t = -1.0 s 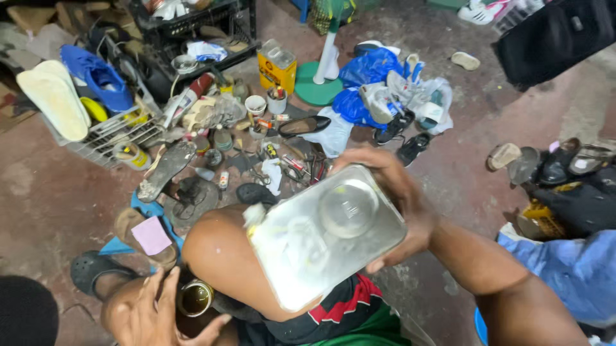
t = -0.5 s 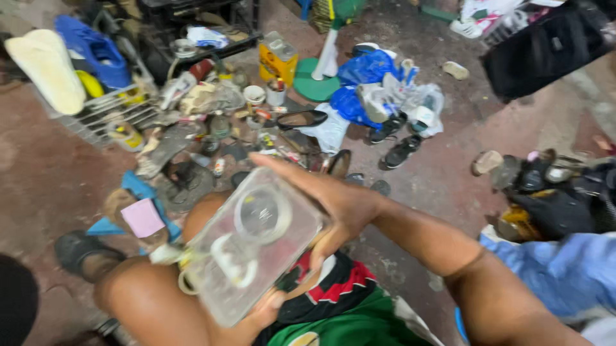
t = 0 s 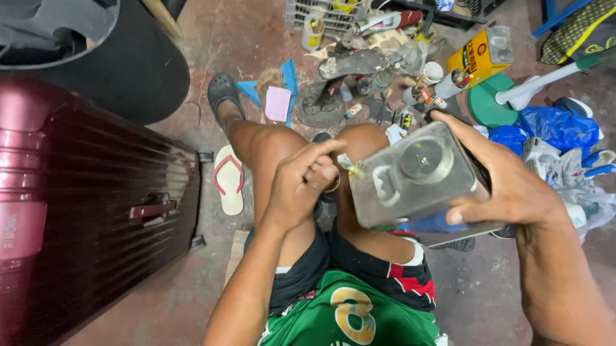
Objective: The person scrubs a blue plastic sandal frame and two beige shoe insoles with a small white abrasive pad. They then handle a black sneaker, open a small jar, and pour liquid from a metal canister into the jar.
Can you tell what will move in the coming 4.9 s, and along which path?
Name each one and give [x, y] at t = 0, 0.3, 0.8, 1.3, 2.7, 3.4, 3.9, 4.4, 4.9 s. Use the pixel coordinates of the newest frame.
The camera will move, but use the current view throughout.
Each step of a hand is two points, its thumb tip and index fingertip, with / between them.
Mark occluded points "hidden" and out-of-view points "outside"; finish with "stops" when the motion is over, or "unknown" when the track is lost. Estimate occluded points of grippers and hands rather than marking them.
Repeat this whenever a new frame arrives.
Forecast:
rectangular metal canister: [424, 183] [409, 181] [398, 177] [393, 174] stops
small glue-stained stopper plug: [346, 162] [327, 162] [270, 141] [274, 139] [269, 136] [277, 137] stops
left hand: [333, 168]/[340, 144] [327, 164]/[336, 159] [265, 139]/[280, 135] [273, 138]/[282, 133] [266, 134]/[279, 128] [276, 134]/[285, 129] [273, 134]/[280, 122] stops
right hand: [452, 224]/[442, 118] [427, 212]/[414, 105] [413, 205]/[393, 106] [408, 197]/[385, 100] [405, 194]/[390, 104] [402, 195]/[384, 105] stops

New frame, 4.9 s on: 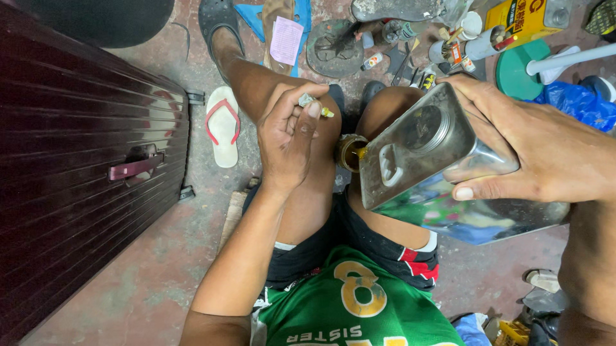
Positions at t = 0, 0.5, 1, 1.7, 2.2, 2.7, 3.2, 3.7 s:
rectangular metal canister: [449, 165] [448, 165] [448, 165] [449, 164] [452, 163] [517, 188] [533, 218] [525, 181]
small glass glue jar: [350, 153] [350, 153] [350, 153] [350, 153] [350, 153] [353, 150] [364, 114] [276, 101]
small glue-stained stopper plug: [314, 106] [315, 106] [353, 146] [363, 157] [357, 154] [437, 150] [569, 182] [559, 168]
left hand: [317, 104]/[323, 88] [319, 107]/[317, 84] [351, 152]/[353, 130] [369, 163]/[365, 147] [345, 180]/[348, 132] [365, 174]/[353, 131] [381, 141]/[359, 95] [290, 128]/[265, 94]
right hand: [459, 197]/[452, 79] [462, 195]/[455, 79] [480, 207]/[467, 85] [487, 208]/[465, 90] [480, 196]/[457, 84] [543, 240]/[577, 128] [524, 215]/[575, 220] [510, 185]/[555, 190]

